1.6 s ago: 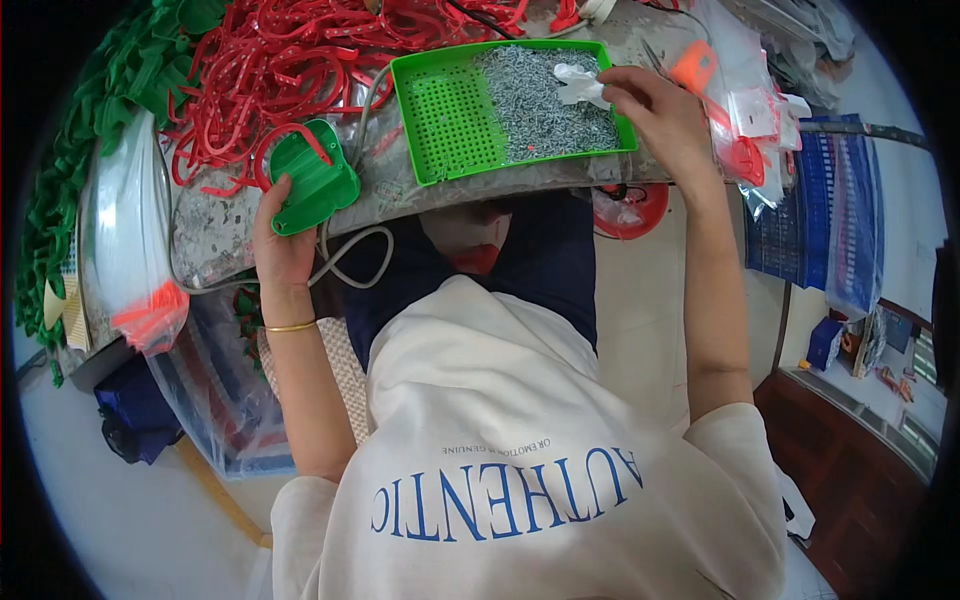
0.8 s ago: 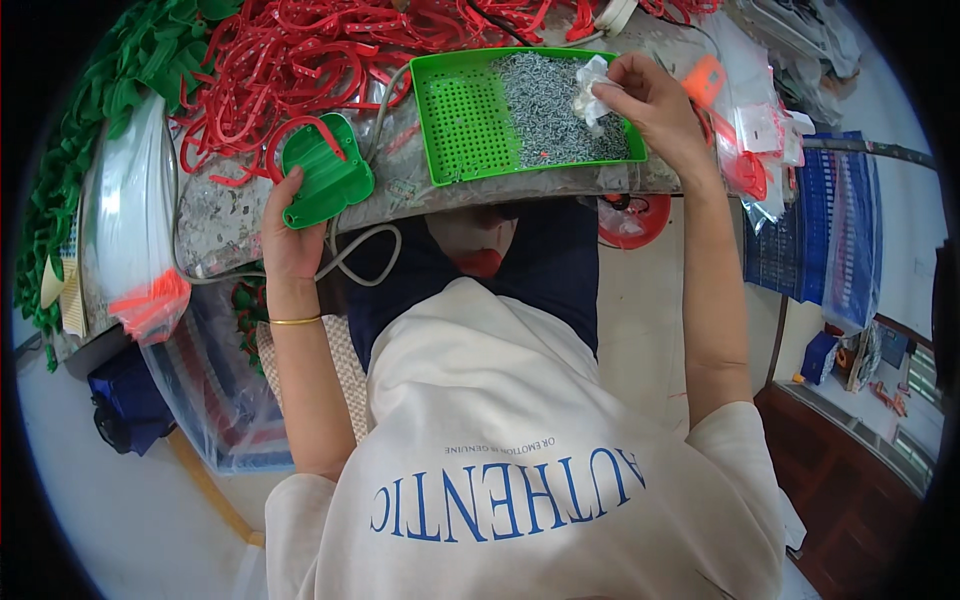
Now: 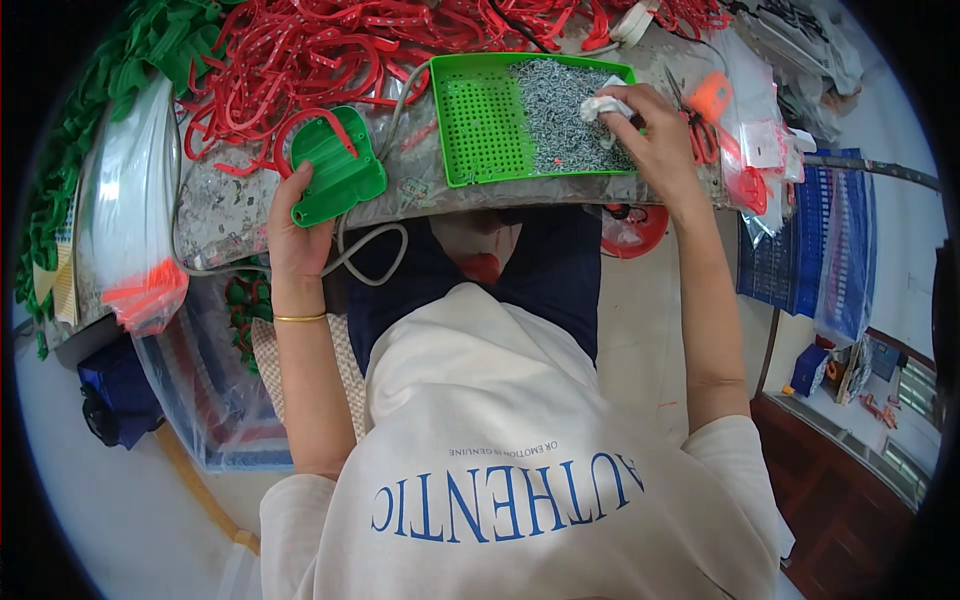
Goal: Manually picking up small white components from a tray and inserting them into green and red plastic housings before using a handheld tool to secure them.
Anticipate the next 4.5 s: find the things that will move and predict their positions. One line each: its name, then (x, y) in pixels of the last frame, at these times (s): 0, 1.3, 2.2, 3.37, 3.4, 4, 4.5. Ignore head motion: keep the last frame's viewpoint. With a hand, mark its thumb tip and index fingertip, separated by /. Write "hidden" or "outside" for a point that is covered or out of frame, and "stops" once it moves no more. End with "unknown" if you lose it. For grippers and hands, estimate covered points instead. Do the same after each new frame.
crumpled white tissue: (606, 103) (517, 103) (488, 114) (505, 97) (510, 96) (485, 92) (476, 105)
pile of small silver screws: (571, 117) (535, 125) (537, 119) (536, 129) (536, 130) (536, 133) (545, 120)
left hand: (298, 169)/(317, 150) (291, 166)/(312, 144) (295, 167)/(312, 135) stops
right hand: (607, 117)/(599, 96) (523, 109)/(520, 91) (502, 129)/(492, 115) (503, 106)/(498, 94) (510, 99)/(504, 86) (491, 89)/(491, 75) (492, 92)/(495, 79)

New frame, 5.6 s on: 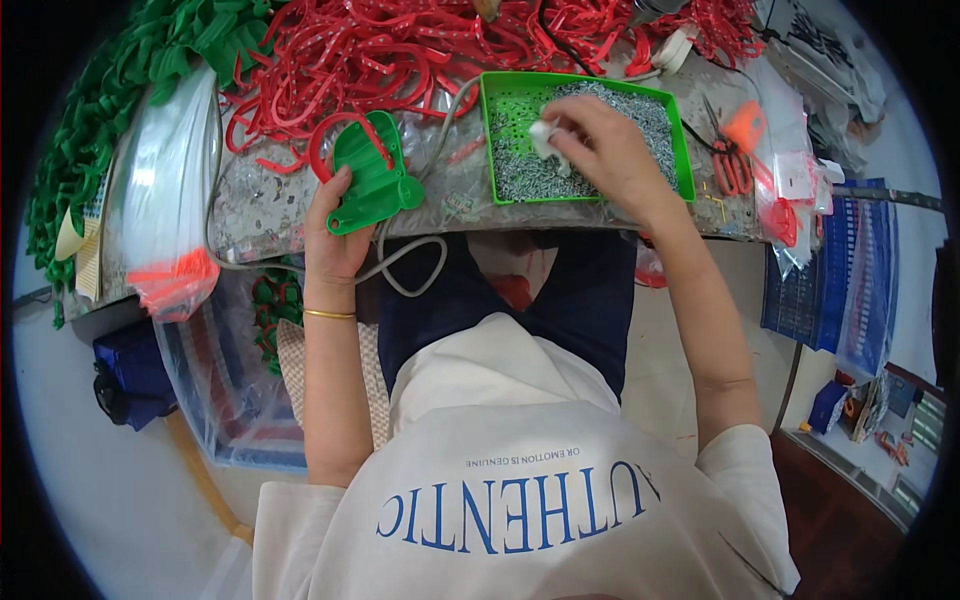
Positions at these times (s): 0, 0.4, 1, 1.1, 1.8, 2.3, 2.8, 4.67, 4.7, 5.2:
green plastic housing with red handle: (370, 172) (362, 165) (368, 157) (366, 155) (369, 153) (374, 147) (351, 160) stops
crumpled white tissue: (545, 141) (540, 139) (528, 164) (516, 154) (522, 165) (555, 154) (523, 156) (506, 140) (505, 134) (533, 136)
pile of small silver screws: (591, 142) (595, 140) (601, 126) (605, 126) (609, 127) (588, 133) (610, 131) (610, 140) (608, 139) (598, 144)
left hand: (344, 171)/(365, 138) (319, 160)/(348, 130) (295, 146)/(349, 108) (292, 146)/(347, 105) (303, 140)/(359, 105) (295, 146)/(353, 113) (272, 152)/(370, 107) (287, 144)/(360, 105) stops
right hand: (558, 140)/(551, 121) (549, 137)/(546, 124) (546, 164)/(543, 153) (531, 156)/(527, 144) (538, 160)/(536, 143) (565, 151)/(567, 140) (533, 146)/(531, 129) (509, 121)/(506, 109) (509, 126)/(506, 115) (544, 125)/(540, 116)

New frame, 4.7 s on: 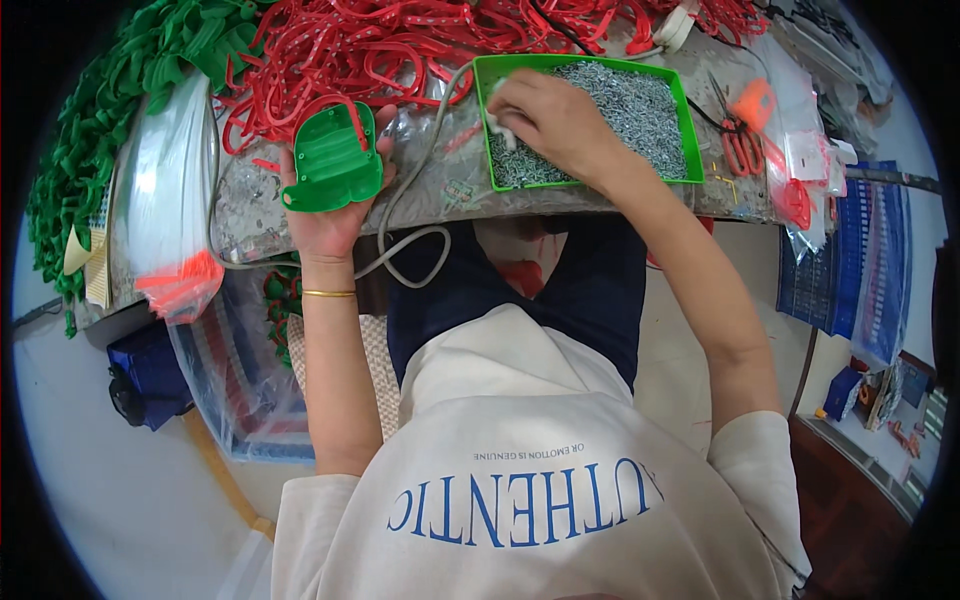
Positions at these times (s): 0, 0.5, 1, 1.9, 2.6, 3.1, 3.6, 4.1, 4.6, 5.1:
crumpled white tissue: (501, 120) (531, 120) (510, 129) (511, 110) (528, 138) (506, 117) (548, 128) (516, 144) (528, 99) (505, 138)
pile of small silver screws: (609, 120) (598, 126) (607, 121) (598, 131) (605, 118) (603, 121) (583, 129) (601, 119) (590, 126) (602, 119)
right hand: (505, 111)/(501, 100) (541, 108)/(537, 99) (516, 114)/(510, 105) (518, 103)/(514, 92) (539, 118)/(536, 108) (517, 109)/(511, 96) (555, 119)/(554, 109) (521, 135)/(517, 123) (533, 90)/(534, 80) (504, 126)/(500, 112)

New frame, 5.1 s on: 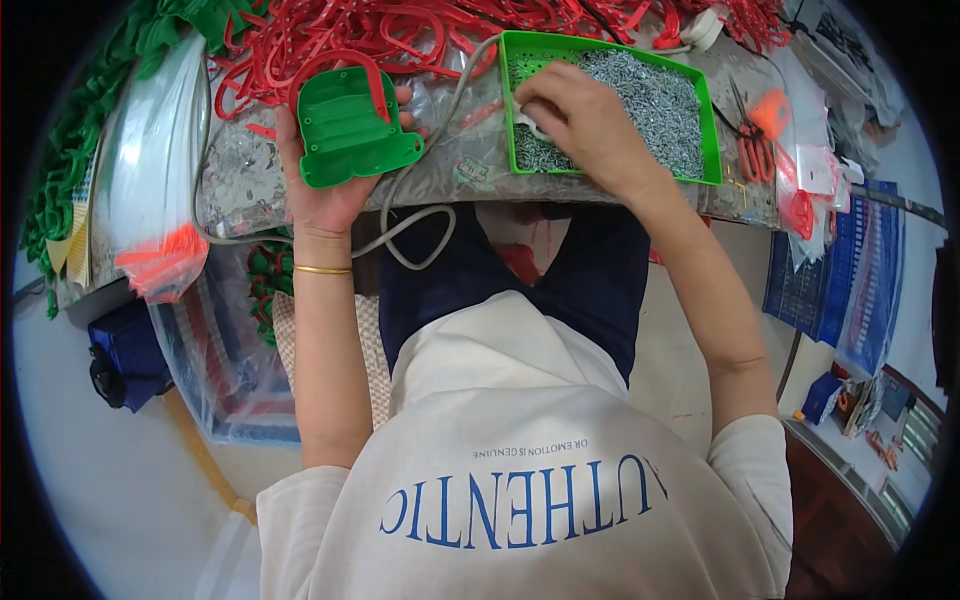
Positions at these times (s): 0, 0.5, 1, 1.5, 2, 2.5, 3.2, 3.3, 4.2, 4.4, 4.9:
crumpled white tissue: (526, 120) (566, 86) (527, 86) (527, 152) (546, 106) (530, 144) (526, 119) (559, 93) (536, 106) (549, 136) (550, 132)
pile of small silver screws: (630, 112) (607, 123) (622, 114) (630, 110) (620, 118) (634, 110) (634, 112) (616, 122) (620, 116) (627, 108) (628, 108)
right hand: (527, 107)/(524, 93) (575, 75)/(576, 65) (538, 74)/(534, 63) (538, 144)/(532, 132) (548, 97)/(544, 85) (531, 130)/(524, 117) (529, 105)/(525, 92) (565, 82)/(564, 71) (547, 95)/(542, 83) (558, 129)/(552, 117) (562, 128)/(557, 119)

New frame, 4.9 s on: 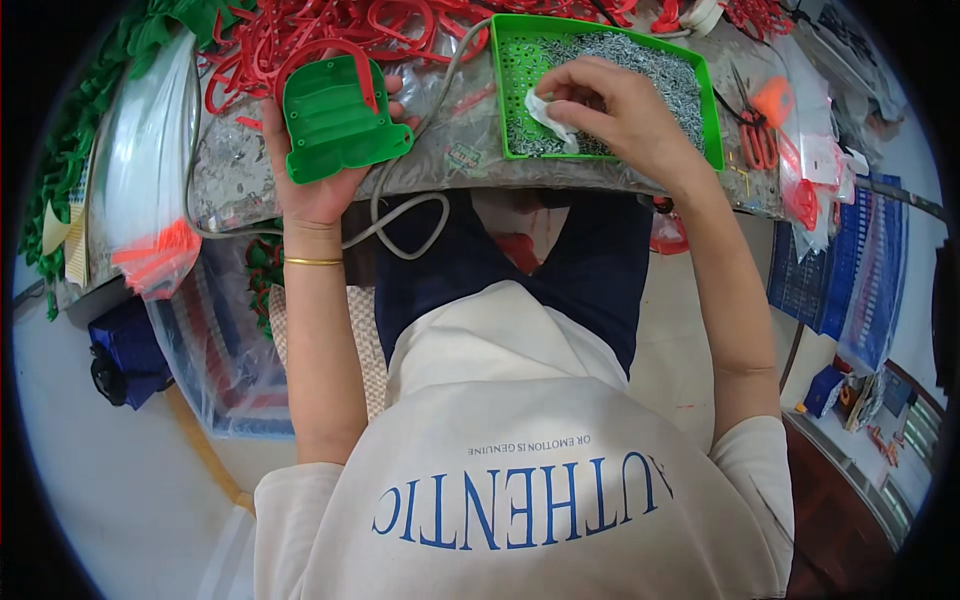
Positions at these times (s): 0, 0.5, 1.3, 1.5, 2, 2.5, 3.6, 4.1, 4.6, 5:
crumpled white tissue: (546, 115) (527, 123) (527, 110) (539, 139) (578, 129) (567, 122) (546, 142) (591, 136) (572, 74) (543, 67)
pile of small silver screws: (627, 90) (634, 92) (642, 96) (636, 84) (625, 78) (628, 77) (635, 80) (624, 72) (626, 111) (661, 96)
right hand: (558, 111)/(553, 102) (532, 101)/(527, 90) (531, 85)/(525, 73) (552, 129)/(543, 120) (574, 125)/(568, 120) (577, 117)/(569, 109) (562, 140)/(554, 131) (598, 127)/(590, 123) (583, 64)/(580, 50) (552, 56)/(548, 42)

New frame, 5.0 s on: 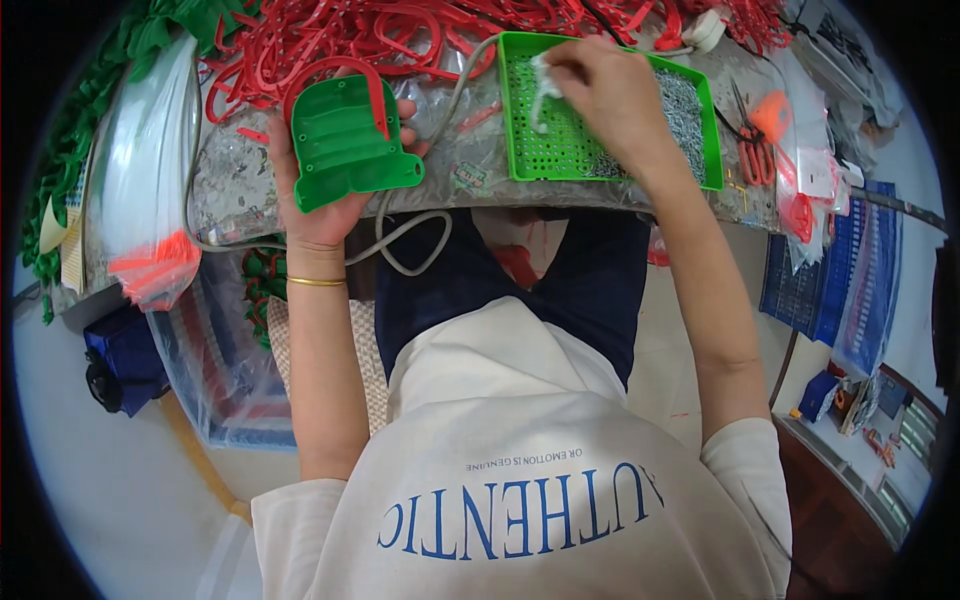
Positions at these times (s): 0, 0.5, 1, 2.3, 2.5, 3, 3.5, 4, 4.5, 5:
crumpled white tissue: (545, 82) (527, 94) (541, 79) (531, 75) (533, 67) (519, 85) (542, 64) (525, 66) (530, 73) (576, 68)
right hand: (554, 72)/(550, 57) (540, 76)/(535, 63) (551, 75)/(549, 64) (536, 65)/(531, 54) (542, 59)/(540, 49) (530, 83)/(528, 70) (548, 56)/(542, 42) (537, 54)/(535, 40) (537, 60)/(532, 46) (587, 56)/(584, 45)

